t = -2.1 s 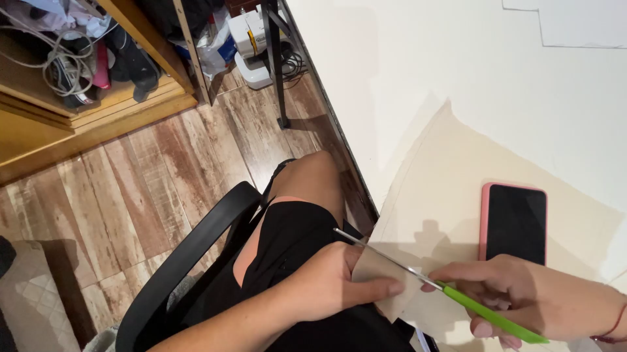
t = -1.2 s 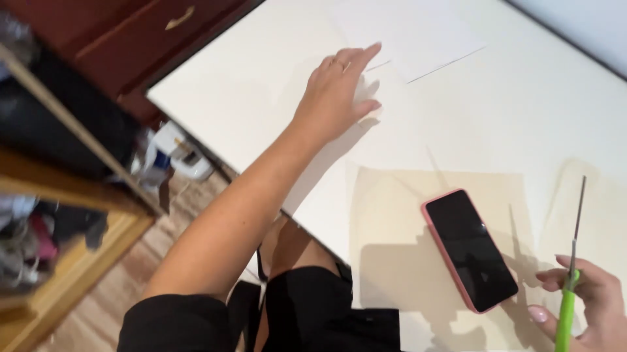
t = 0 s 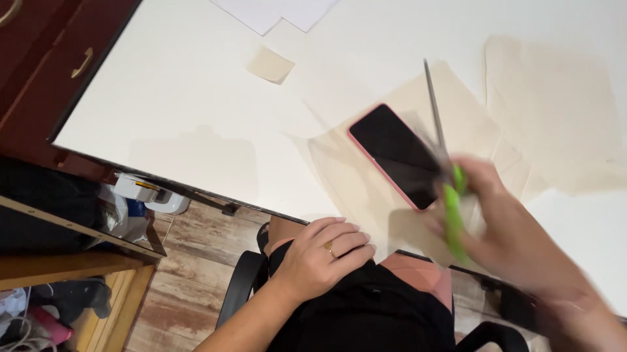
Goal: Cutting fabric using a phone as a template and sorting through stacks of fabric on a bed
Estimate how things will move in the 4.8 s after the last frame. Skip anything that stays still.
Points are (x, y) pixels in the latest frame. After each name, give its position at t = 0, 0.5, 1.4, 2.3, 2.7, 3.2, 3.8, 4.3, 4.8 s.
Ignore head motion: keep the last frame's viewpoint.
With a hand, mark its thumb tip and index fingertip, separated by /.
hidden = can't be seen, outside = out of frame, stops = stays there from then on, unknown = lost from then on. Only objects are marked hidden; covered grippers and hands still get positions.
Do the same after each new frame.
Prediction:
green-handled scissors: (448, 178) (455, 339) (401, 298) (401, 302) (392, 290) (388, 284) (384, 276) (374, 265) (373, 265)
left hand: (361, 245)/(371, 249) (370, 250)/(377, 256) (374, 259)/(377, 262) (371, 262)/(373, 263) (368, 261)/(373, 264) (368, 261)/(370, 264) (363, 262)/(369, 262) (362, 260)/(369, 263) (360, 263)/(360, 258)
right hand: (435, 222)/(440, 165) outside/(439, 351) (410, 337)/(385, 307) (412, 343)/(390, 315) (400, 327)/(379, 297) (395, 321)/(375, 295) (390, 312)/(371, 286) (379, 297)/(367, 281) (379, 300)/(363, 271)

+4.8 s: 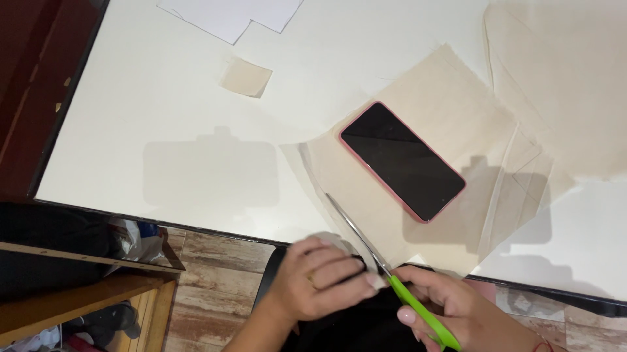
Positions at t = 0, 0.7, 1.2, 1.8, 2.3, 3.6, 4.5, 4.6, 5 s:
green-handled scissors: (389, 275) (386, 282) (378, 274) (362, 260) (361, 262) (353, 236) (348, 233) (346, 231) (332, 210)
left hand: (374, 283)/(373, 280) (318, 223)/(327, 221) (321, 228)/(327, 226) (323, 228)/(325, 228) (325, 228)/(325, 227) (309, 199)/(313, 197) stops
right hand: (400, 315)/(379, 281) (400, 322)/(373, 296) (390, 309)/(367, 289) (369, 292)/(352, 274) (370, 296)/(350, 275) (357, 267)/(341, 256) (352, 264)/(340, 255) (348, 259)/(339, 255) (332, 239)/(344, 248)

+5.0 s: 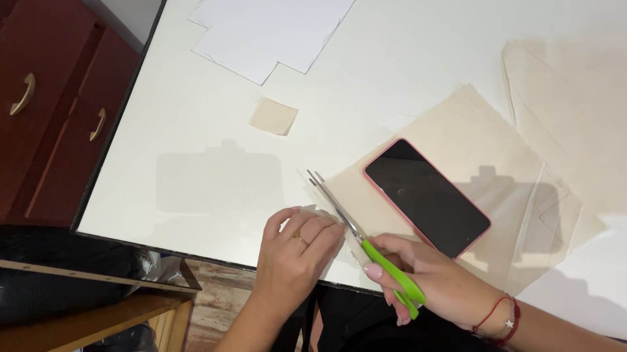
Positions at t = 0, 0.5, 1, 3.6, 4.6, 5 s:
green-handled scissors: (361, 240) (359, 242) (343, 221) hidden outside (452, 201)
large notched beige fabric: (456, 202) (454, 203) (451, 203) (459, 206) (459, 206) (464, 216)
rectangular beige fabric piece: (574, 124) (574, 124) (574, 124) (588, 115) (571, 28) (571, 28)
thin beige fabric strip: (345, 244) (344, 245) (336, 242) outside stops
left hand: (339, 229)/(341, 228) (338, 230)/(339, 232) (335, 231)/(339, 229) (615, 150)/(574, 118) (383, 136)/(395, 113) (341, 155)/(354, 145)
right hand: (361, 269)/(372, 278) (359, 273)/(359, 277) (343, 245)/(338, 248) unknown

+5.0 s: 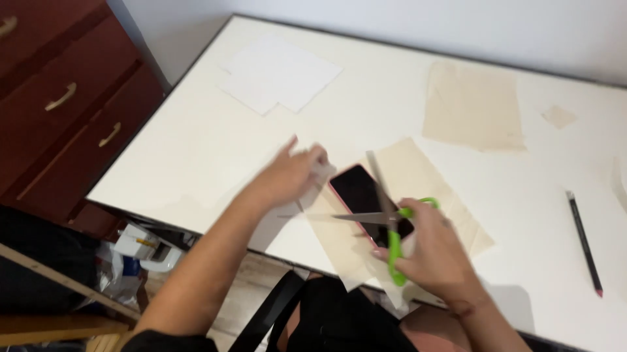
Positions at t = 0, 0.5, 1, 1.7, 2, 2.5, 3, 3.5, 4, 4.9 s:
green-handled scissors: (391, 220) (374, 204) (529, 228) (493, 222) (420, 224) (452, 263) outside outside outside outside
phone in pink case: (370, 207) (365, 206) (492, 223) (458, 228) (396, 229) (391, 231) stops
large notched beige fabric: (392, 220) (393, 228) (348, 199) (367, 227) (381, 231) (385, 230) stops
left hand: (311, 175)/(321, 168) (343, 142)/(354, 141) (320, 232)/(331, 214) (385, 304)/(380, 261) (395, 349)/(404, 332) (377, 318)/(378, 330) (383, 328)/(388, 324) (382, 330)/(383, 331) (381, 331)/(381, 335) (381, 333)/(379, 337)
right hand: (374, 255)/(400, 204) (366, 240)/(380, 199) (495, 259)/(523, 214) (457, 259)/(490, 209) (397, 259)/(420, 213) (450, 309)/(446, 269) outside outside outside outside

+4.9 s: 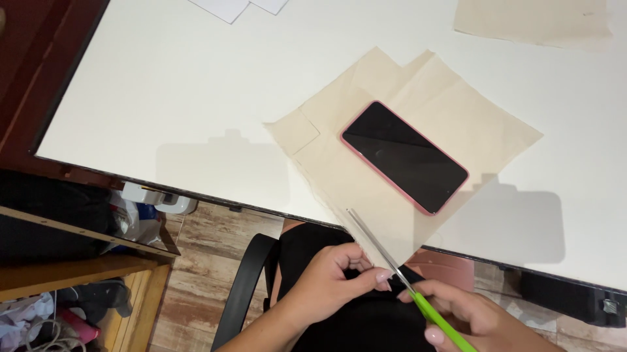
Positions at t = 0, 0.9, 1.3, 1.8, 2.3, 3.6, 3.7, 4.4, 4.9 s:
green-handled scissors: (411, 289) (396, 278) (418, 291) (422, 288) (401, 273) (383, 255) (376, 249) (373, 247) (359, 233)
left hand: (389, 275)/(386, 278) (383, 276)/(381, 278) (367, 246)/(369, 259) (370, 244)/(369, 264) (367, 245)/(365, 265) (365, 248)/(365, 265) (367, 251)/(369, 263) (365, 252)/(366, 266) (368, 258)/(369, 272)
right hand: (423, 330)/(398, 299) (405, 320)/(384, 292) (430, 335)/(405, 305) (435, 328)/(407, 304) (418, 313)/(400, 290) (399, 294)/(381, 262) (384, 283)/(364, 280) (380, 283)/(361, 275) (362, 262)/(349, 255)

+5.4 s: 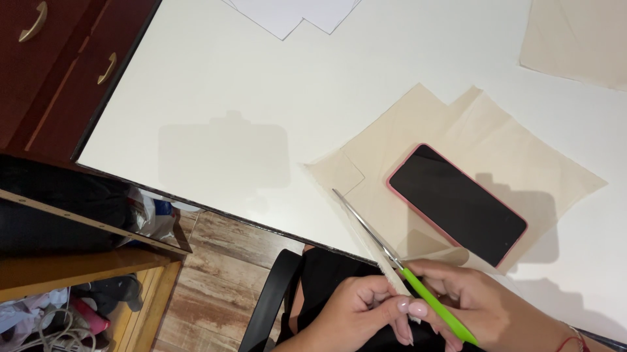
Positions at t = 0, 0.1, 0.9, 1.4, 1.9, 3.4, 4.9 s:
green-handled scissors: (401, 267) (400, 266) (387, 248) (433, 343) (457, 204) (474, 152) (476, 156)
phone in pink case: (457, 204) (457, 204) (457, 204) (457, 204) (453, 206) (463, 164) (466, 162)
large notched beige fabric: (454, 193) (454, 193) (458, 192) (453, 199) (448, 197) (428, 161) (436, 158)
left hand: (411, 300)/(408, 317) (414, 301)/(411, 315) (414, 304)/(416, 317) (294, 251)/(303, 257) (345, 235)/(359, 201) (394, 238)/(403, 214) (412, 250)/(407, 253)
right hand: (405, 303)/(385, 287) (404, 299)/(386, 292) (388, 278)/(394, 289) (455, 313)/(425, 274) (444, 245)/(471, 186) (466, 201)/(477, 133) (470, 202)/(473, 134)

